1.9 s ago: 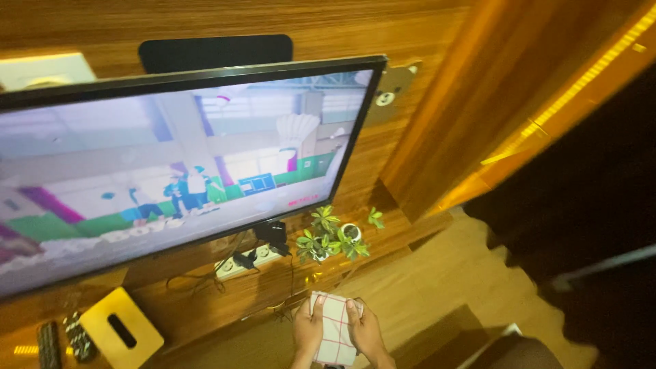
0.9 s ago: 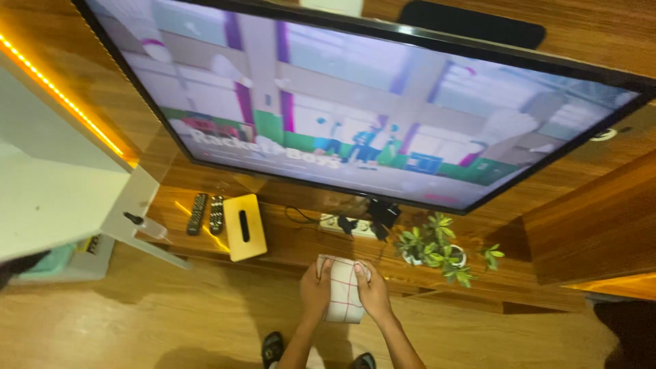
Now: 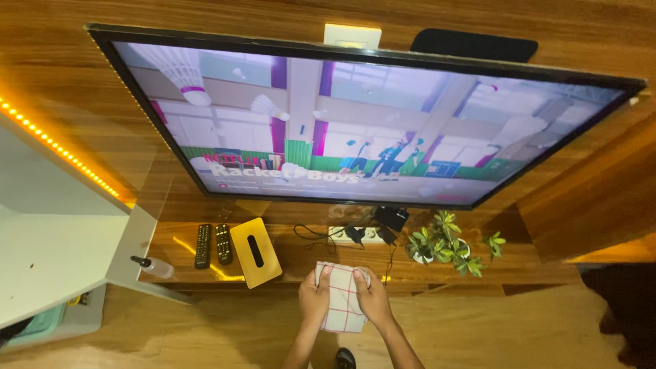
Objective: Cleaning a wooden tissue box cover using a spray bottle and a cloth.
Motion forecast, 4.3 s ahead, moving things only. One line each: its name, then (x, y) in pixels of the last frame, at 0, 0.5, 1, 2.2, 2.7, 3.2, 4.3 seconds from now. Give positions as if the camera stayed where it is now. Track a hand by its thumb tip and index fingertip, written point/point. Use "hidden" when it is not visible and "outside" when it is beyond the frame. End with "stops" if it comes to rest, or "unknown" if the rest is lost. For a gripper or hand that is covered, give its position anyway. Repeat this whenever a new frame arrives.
white cloth with red checks: (342, 298) (339, 294) (324, 293) (266, 296) (268, 294) (268, 291) (207, 297)
left hand: (327, 269)/(332, 272) (319, 273)/(323, 274) (296, 278)/(307, 280) (254, 271)/(260, 270) (255, 272)/(254, 270) (245, 277)/(243, 275) (196, 278)/(197, 272)
right hand: (354, 272)/(353, 270) (348, 268)/(346, 264) (335, 269)/(335, 263) (266, 276)/(273, 264) (270, 275)/(277, 269) (271, 273)/(278, 268) (217, 283)/(228, 276)

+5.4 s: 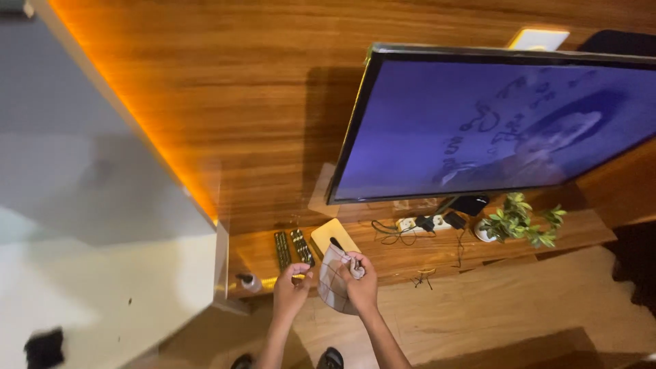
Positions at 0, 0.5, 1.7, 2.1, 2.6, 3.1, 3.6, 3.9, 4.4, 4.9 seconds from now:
white cloth with red checks: (337, 279) (313, 284) (294, 316) (298, 311) (298, 315) (283, 320) (264, 305) (262, 296) (271, 297) (272, 297)
left hand: (309, 273)/(306, 268) (289, 263)/(289, 258) (271, 292)/(272, 285) (268, 293)/(268, 285) (264, 297)/(263, 290) (244, 301)/(246, 290) (221, 299)/(213, 279) (238, 301)/(222, 282) (259, 297)/(248, 281) (254, 297)/(248, 285)
right hand: (340, 265)/(347, 256) (325, 269)/(331, 266) (304, 302)/(313, 295) (301, 301)/(314, 288) (301, 306)/(314, 293) (285, 316)/(295, 310) (267, 303)/(276, 295) (267, 300)/(276, 283) (275, 301)/(280, 288) (276, 302)/(281, 287)

